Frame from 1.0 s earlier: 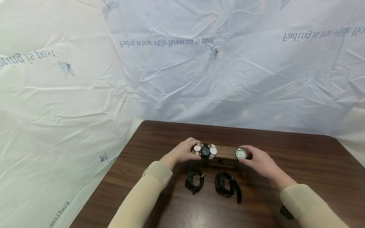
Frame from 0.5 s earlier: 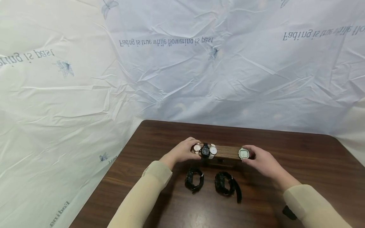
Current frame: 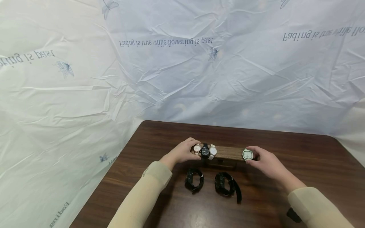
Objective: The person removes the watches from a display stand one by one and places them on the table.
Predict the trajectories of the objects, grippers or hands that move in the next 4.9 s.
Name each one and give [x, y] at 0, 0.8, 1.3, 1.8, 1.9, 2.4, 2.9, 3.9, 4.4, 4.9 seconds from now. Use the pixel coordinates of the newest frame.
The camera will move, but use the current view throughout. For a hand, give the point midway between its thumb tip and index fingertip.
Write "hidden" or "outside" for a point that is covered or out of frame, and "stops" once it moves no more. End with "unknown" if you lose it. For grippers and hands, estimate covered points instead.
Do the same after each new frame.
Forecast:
pale green digital watch: [248, 155] [257, 156] [259, 157] [260, 163] [259, 165] [255, 175] [253, 180] [251, 184] stops
right hand: [248, 155] [258, 156] [260, 158] [259, 164] [260, 166] [256, 175] [253, 180] [250, 186] stops

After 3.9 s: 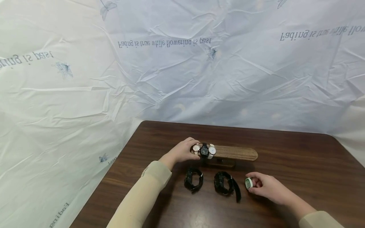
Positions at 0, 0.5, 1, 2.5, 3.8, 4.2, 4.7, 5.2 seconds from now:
right hand: [249, 185] [248, 186] [249, 185] [248, 162] [238, 154] stops

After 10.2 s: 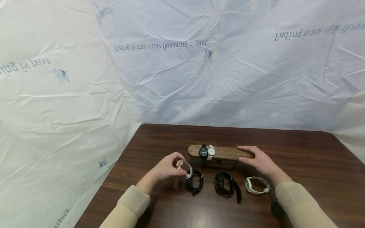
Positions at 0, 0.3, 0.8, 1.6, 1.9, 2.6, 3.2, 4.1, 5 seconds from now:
rose gold watch with pale strap: [182, 166] [184, 169] [187, 179] [189, 190] [191, 195] [193, 200] [195, 199] [194, 203] [194, 203]
left hand: [186, 169] [186, 172] [188, 182] [189, 193] [189, 197] [191, 204] [193, 205] [192, 208] [191, 185]

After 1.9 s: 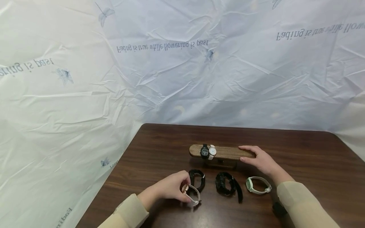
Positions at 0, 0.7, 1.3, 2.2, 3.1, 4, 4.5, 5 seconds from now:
rose gold watch with pale strap: [192, 194] [194, 199] [196, 199] [195, 203] stops
left hand: [190, 196] [192, 203] [194, 204] [193, 207] [192, 184] [195, 164] [197, 158] [201, 155]

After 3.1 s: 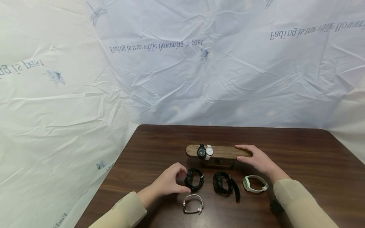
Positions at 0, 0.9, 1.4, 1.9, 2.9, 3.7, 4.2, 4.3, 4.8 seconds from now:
left hand: [190, 185] [193, 165] [194, 158] [198, 155] [202, 152] stops

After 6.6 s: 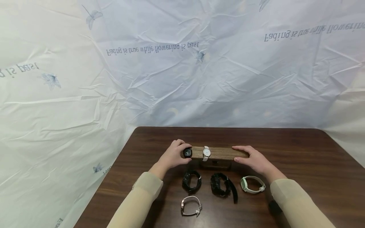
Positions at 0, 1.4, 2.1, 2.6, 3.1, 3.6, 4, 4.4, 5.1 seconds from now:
black square-faced watch: [188, 153] [184, 152] [182, 153] [181, 155] [182, 157] [182, 159] [182, 159] [184, 159] [192, 166]
left hand: [192, 154] [187, 155] [186, 156] [185, 158] [186, 160] [186, 161] [187, 162] [188, 161] [196, 168]

